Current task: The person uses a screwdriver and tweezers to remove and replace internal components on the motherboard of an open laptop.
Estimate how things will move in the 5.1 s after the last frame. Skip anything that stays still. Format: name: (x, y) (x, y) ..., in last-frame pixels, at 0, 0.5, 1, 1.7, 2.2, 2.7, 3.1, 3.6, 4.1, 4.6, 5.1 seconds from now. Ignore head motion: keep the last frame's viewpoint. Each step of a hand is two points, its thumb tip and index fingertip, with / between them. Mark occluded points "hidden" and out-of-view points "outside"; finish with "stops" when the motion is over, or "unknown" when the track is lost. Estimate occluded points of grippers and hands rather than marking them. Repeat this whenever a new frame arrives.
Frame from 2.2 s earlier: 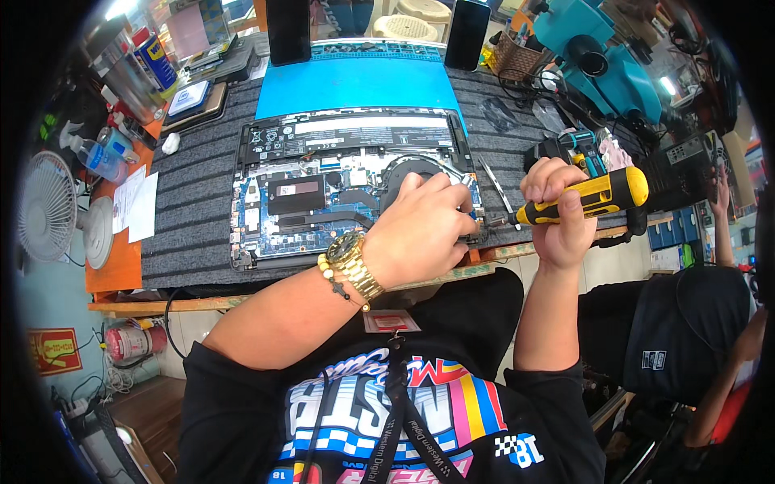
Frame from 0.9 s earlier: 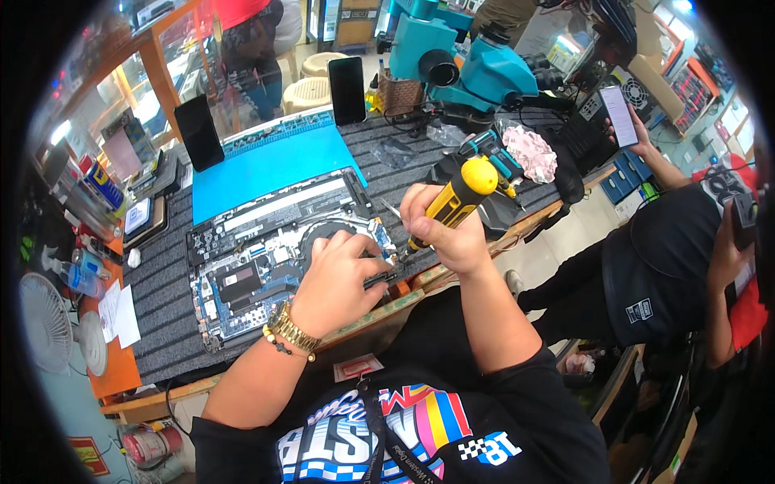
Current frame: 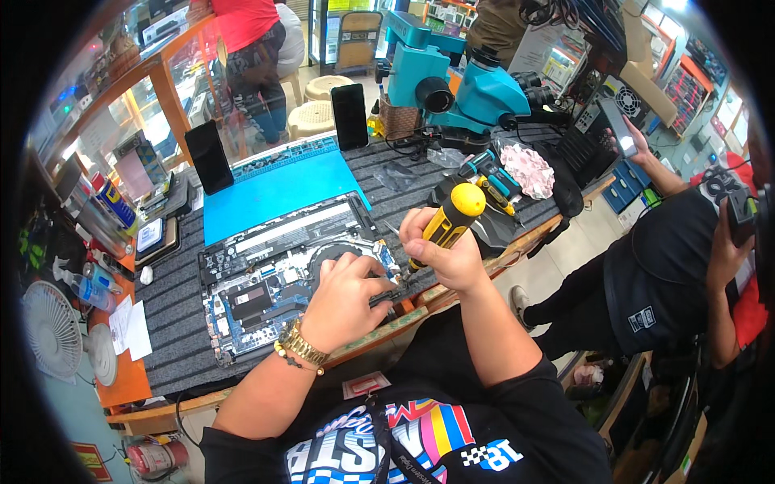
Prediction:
yellow and black electric screwdriver: (443, 227) (440, 228) (451, 228) (453, 226) (454, 225) (453, 225) (455, 224) (454, 222) (455, 223) (474, 214) (485, 210)
right hand: (405, 250)/(414, 244) (401, 248)/(413, 241) (416, 242)/(423, 243) (416, 240)/(424, 243) (413, 243)/(422, 242) (411, 244)/(422, 243) (415, 241)/(423, 240) (415, 239)/(423, 239) (417, 239)/(424, 240) (458, 217)/(447, 224) (498, 191)/(469, 212)

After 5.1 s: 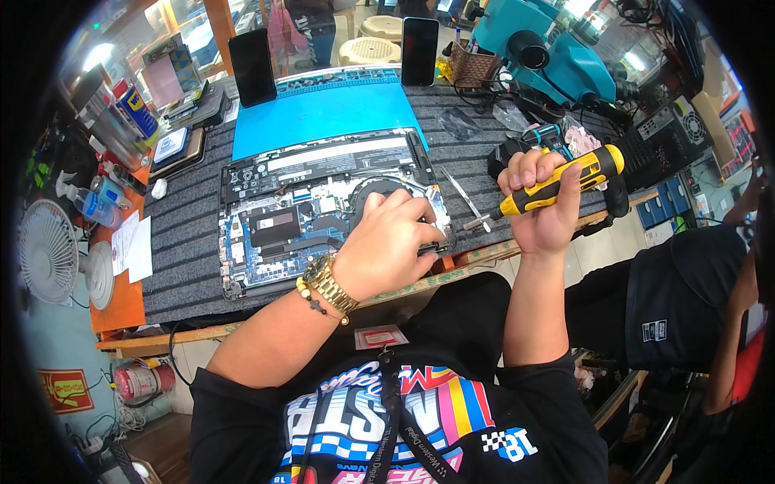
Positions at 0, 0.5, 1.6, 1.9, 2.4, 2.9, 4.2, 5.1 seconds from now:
yellow and black electric screwdriver: (561, 183) (552, 184) (541, 194) (535, 204) (528, 201) stops
left hand: (428, 257)/(436, 242) (441, 247)/(440, 237) (435, 237)/(431, 234) stops
right hand: (578, 167)/(543, 180) (578, 162)/(542, 179) (530, 186)/(511, 194) (506, 222)/(498, 213) (476, 221)/(487, 215) (477, 217)/(485, 212) (477, 214)/(486, 212) (482, 207)/(489, 207)

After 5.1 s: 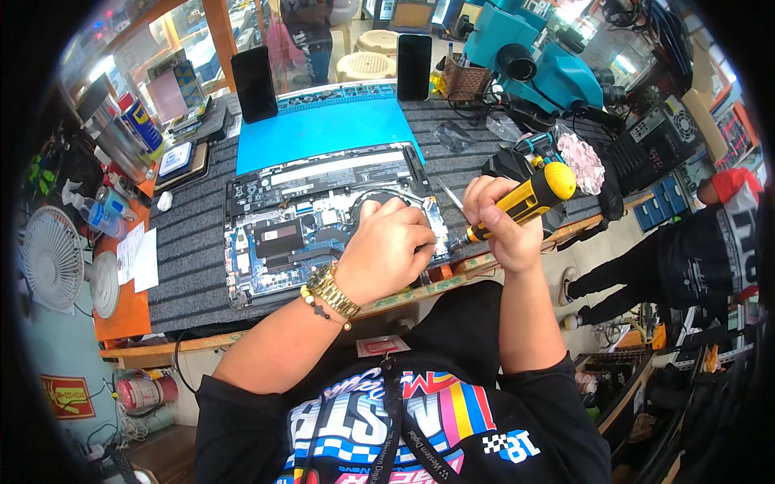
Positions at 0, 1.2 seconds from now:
yellow and black electric screwdriver: (519, 204) (545, 201)
right hand: (476, 215)/(483, 215) (527, 203)/(512, 207)

